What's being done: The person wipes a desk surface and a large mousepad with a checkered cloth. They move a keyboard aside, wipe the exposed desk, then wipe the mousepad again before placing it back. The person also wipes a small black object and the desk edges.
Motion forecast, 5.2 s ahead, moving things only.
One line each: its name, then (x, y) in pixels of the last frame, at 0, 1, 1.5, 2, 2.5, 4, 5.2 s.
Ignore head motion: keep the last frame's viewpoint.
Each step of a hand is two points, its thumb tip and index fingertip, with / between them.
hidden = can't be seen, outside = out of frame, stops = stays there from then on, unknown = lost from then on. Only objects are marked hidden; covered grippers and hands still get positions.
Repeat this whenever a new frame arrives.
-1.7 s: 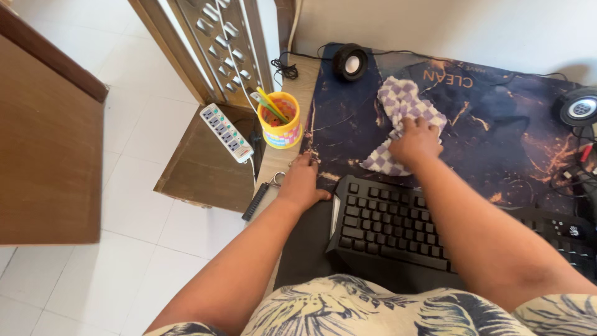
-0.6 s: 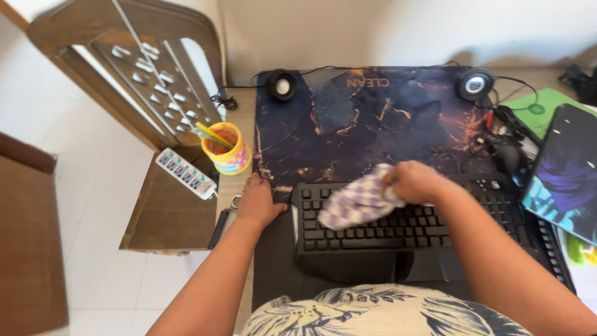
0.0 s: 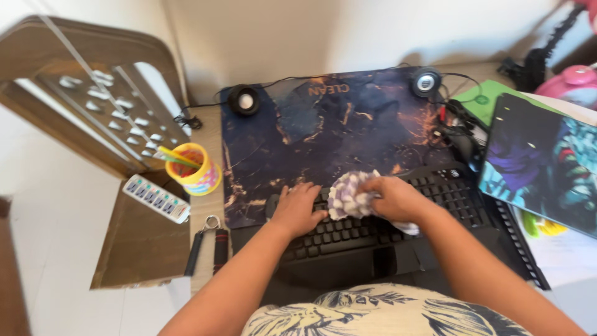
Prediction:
purple and white checkered cloth: (353, 194) (503, 156) (510, 153) outside outside (402, 120) (396, 114)
laptop with Joker artwork: (546, 163) (546, 163) outside outside outside (354, 96) (353, 86)
left hand: (325, 212)/(317, 186) (418, 171)/(403, 153) (455, 160)/(438, 152) (481, 143)/(462, 143) (497, 136)/(481, 135) (275, 136)/(268, 142) (285, 133)/(279, 134)
right hand: (373, 203)/(360, 193) (539, 164)/(528, 147) (521, 170)/(518, 154) outside outside (396, 112)/(403, 105) (391, 112)/(397, 105)

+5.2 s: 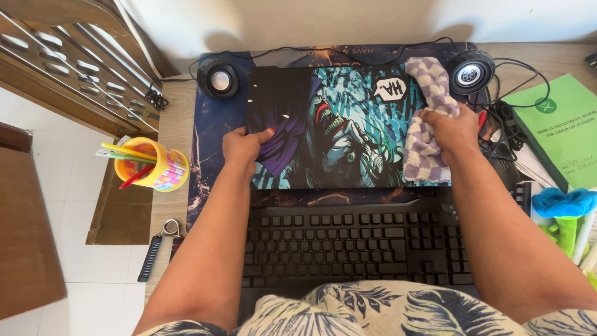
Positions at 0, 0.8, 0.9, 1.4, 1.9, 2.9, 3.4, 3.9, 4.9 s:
purple and white checkered cloth: (429, 117) (421, 113) (418, 112) (429, 122) (457, 153) (429, 198) (425, 209) (425, 193) (420, 89)
left hand: (272, 131)/(265, 129) (273, 129)/(260, 132) (272, 129)/(255, 133) (281, 178)/(242, 133) (271, 190)/(241, 141) (279, 190)/(240, 145) (278, 190)/(240, 149) (272, 185)/(242, 156) (278, 178)/(246, 151)
right hand: (422, 114)/(433, 103) (415, 113)/(439, 99) (412, 113)/(441, 96) (425, 134)/(449, 116) (480, 157)/(486, 142) (424, 161)/(447, 151) (419, 174)/(439, 185) (422, 158)/(439, 166) (427, 99)/(447, 96)

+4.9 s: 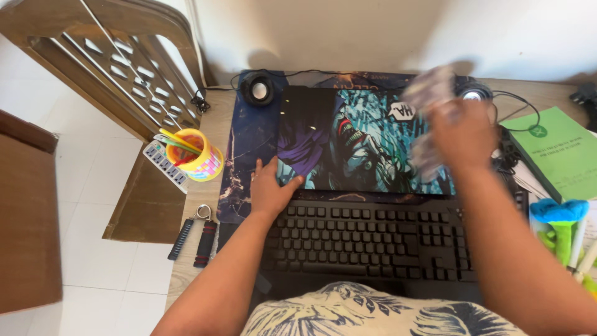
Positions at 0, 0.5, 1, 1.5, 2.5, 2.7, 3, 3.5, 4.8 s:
purple and white checkered cloth: (431, 107) (413, 130) (308, 148) (391, 142) (320, 151) (323, 136) (390, 126) (335, 143) (337, 142)
left hand: (304, 179)/(275, 154) (310, 195)/(273, 148) (308, 199)/(285, 163) (309, 196)/(273, 150) (308, 197)/(279, 149) (311, 199)/(274, 150) (311, 194)/(273, 149) (310, 197)/(273, 148) (306, 199)/(275, 146)
right hand: (438, 115)/(454, 114) (403, 142)/(416, 138) (311, 171)/(300, 156) (375, 160)/(381, 143) (301, 182)/(286, 166) (303, 155)/(289, 139) (366, 125)/(360, 112) (312, 163)/(307, 142) (313, 162)/(309, 142)

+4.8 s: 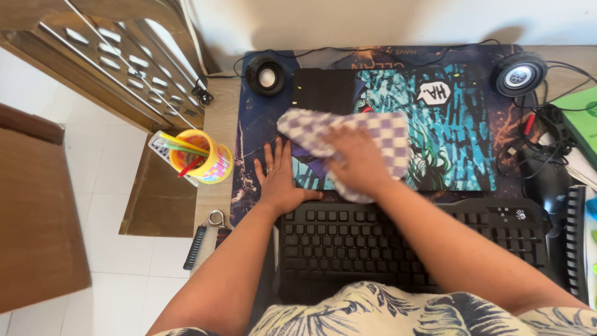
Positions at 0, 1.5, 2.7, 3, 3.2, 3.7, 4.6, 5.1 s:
purple and white checkered cloth: (354, 135) (448, 153) (477, 140) (356, 138) (389, 125) (475, 124) (452, 143) (362, 149)
right hand: (327, 159)/(322, 136) (459, 165)/(445, 155) (483, 142)/(488, 129) (353, 167)/(339, 152) (376, 145)/(365, 128) (449, 134)/(457, 113) (447, 162)/(439, 145) (376, 159)/(364, 148)

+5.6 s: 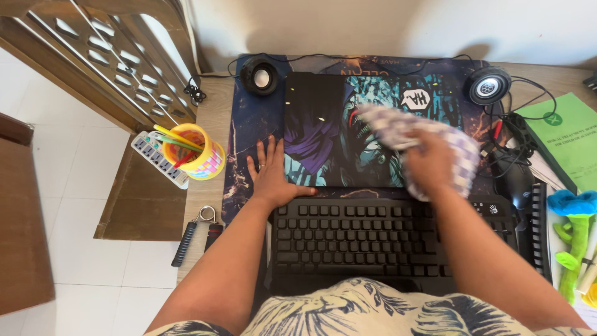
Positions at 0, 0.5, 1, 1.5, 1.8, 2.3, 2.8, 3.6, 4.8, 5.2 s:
purple and white checkered cloth: (424, 138) (308, 143) (313, 100) (332, 124) (438, 111) (487, 174) (420, 200) (510, 238) (534, 296) outside
black keyboard: (387, 243) (387, 243) (387, 243) (387, 243) (387, 243) (387, 243) (387, 243) (386, 253) (386, 266) (500, 283)
left hand: (315, 196)/(278, 139) (314, 185)/(287, 147) (320, 185)/(279, 142) (318, 184)/(279, 138) (319, 183)/(278, 139) (319, 182)/(278, 143) (319, 210)/(300, 181) (273, 240)/(238, 240) (225, 236)/(234, 238) (289, 222)/(297, 226)
right hand: (417, 153)/(410, 139) (309, 161)/(307, 146) (295, 112)/(292, 104) (326, 153)/(313, 143) (428, 124)/(426, 109) (505, 182)/(501, 165) (403, 211)/(400, 197) (522, 265)/(525, 235) (548, 285)/(546, 276) outside

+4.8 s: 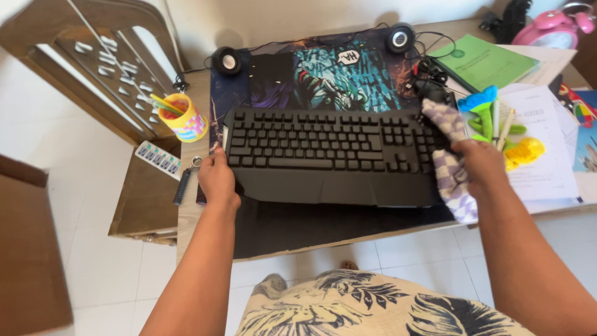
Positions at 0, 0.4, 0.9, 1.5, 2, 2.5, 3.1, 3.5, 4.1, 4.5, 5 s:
purple and white checkered cloth: (451, 159) (547, 133) outside outside outside outside outside (482, 127) (410, 168) (406, 141) (379, 152)
black keyboard: (340, 156) (398, 121) (523, 80) (555, 85) (536, 97) (533, 99) (526, 88) stops
left hand: (218, 149)/(226, 156) (255, 102)/(263, 111) (381, 50)/(383, 62) (442, 39)/(443, 49) (441, 53)/(442, 61) (441, 56)/(441, 63) (435, 71)/(420, 71) (404, 121)/(394, 110) (345, 176)/(341, 154) (337, 187)/(317, 159) (339, 188)/(319, 160)
right hand: (455, 144)/(456, 142) (563, 116)/(564, 113) outside outside outside outside outside (503, 121)/(508, 110) (394, 180)/(389, 162) (414, 135)/(411, 123) (366, 157)/(360, 146)

